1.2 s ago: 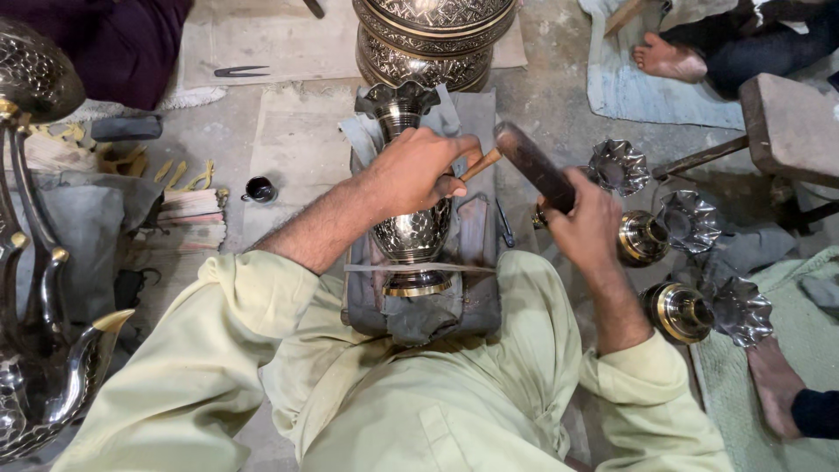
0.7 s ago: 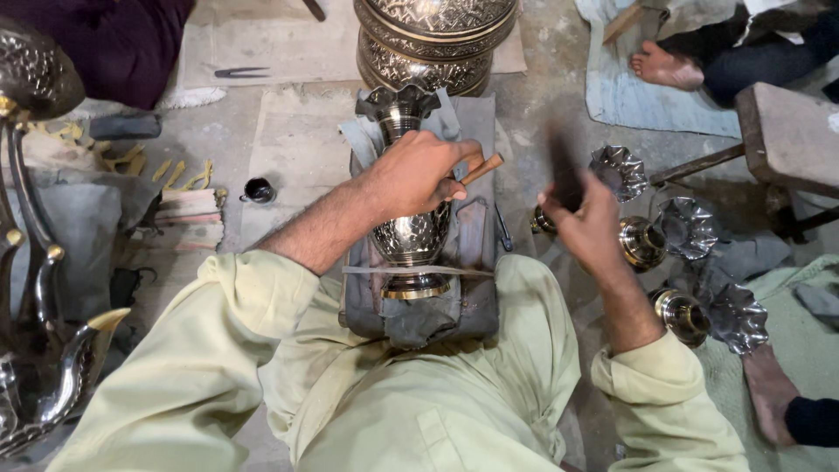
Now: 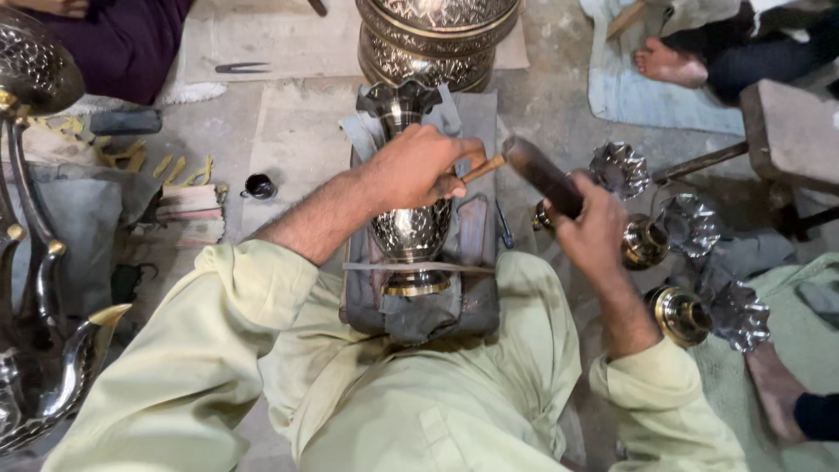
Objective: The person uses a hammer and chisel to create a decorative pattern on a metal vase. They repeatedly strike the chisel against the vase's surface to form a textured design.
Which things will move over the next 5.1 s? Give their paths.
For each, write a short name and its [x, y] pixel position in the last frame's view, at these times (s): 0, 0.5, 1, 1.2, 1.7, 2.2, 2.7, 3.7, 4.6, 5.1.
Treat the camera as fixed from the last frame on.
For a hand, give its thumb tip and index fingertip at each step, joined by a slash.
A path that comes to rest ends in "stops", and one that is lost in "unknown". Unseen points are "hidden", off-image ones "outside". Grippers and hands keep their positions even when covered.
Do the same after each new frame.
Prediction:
small chisel with tan handle: [480, 170] [476, 164] [460, 156] [417, 147] [404, 246] [385, 241] [401, 173] [388, 146] [467, 189] [468, 193]
dark wooden hammering stick: [548, 180] [577, 167] [535, 199] [539, 250] [471, 257] [443, 272] [522, 167] [538, 152] [552, 214] [544, 212]
left hand: [463, 196]/[474, 165] [467, 190]/[474, 154] [456, 182]/[458, 150] [428, 176]/[421, 148] [421, 257]/[407, 240] [410, 253]/[394, 241] [415, 188]/[396, 155] [406, 165]/[395, 138] [446, 201]/[467, 176] [452, 209]/[466, 181]
right hand: [548, 206]/[567, 199] [551, 194]/[567, 184] [544, 234]/[551, 208] [512, 263]/[518, 254] [450, 296]/[463, 276] [451, 291]/[464, 278] [508, 212]/[505, 181] [529, 214]/[527, 187] [550, 235]/[569, 200] [562, 238]/[569, 195]

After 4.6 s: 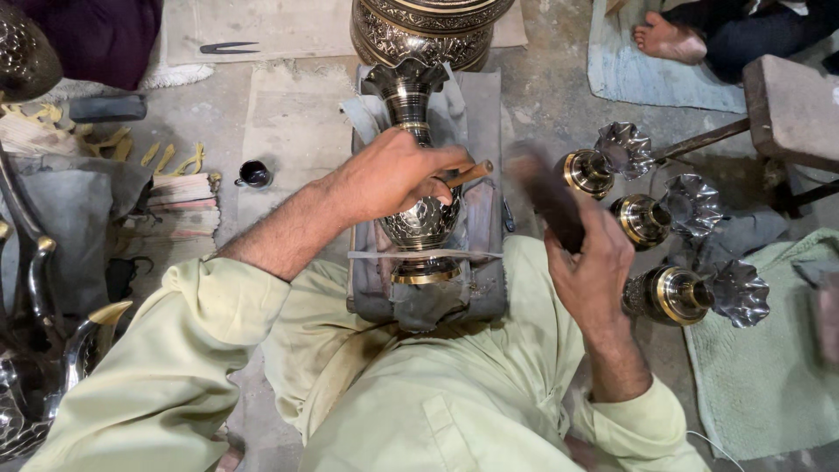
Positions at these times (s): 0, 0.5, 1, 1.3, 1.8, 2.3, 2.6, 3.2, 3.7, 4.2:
small chisel with tan handle: [464, 177] [465, 181] [463, 186] [464, 189] [469, 186] [482, 197] [483, 204] [484, 201] [481, 211] [484, 210]
dark wooden hammering stick: [552, 203] [543, 201] [577, 200] [546, 209] [565, 200] [543, 256] [528, 255] [555, 245] [598, 256] [550, 256]
left hand: [443, 190]/[465, 164] [448, 199]/[464, 169] [450, 203]/[467, 174] [448, 205]/[466, 177] [457, 207]/[468, 176] [468, 217]/[488, 187] [465, 223]/[487, 193] [461, 212]/[489, 193] [465, 219]/[492, 199] [464, 223]/[490, 201]
right hand: [549, 224]/[570, 189] [561, 227]/[570, 184] [561, 222]/[588, 195] [571, 239]/[580, 196] [574, 236]/[586, 193] [518, 280]/[527, 250] [510, 281]/[533, 252] [541, 271]/[569, 248] [563, 273]/[609, 247] [549, 289]/[573, 255]

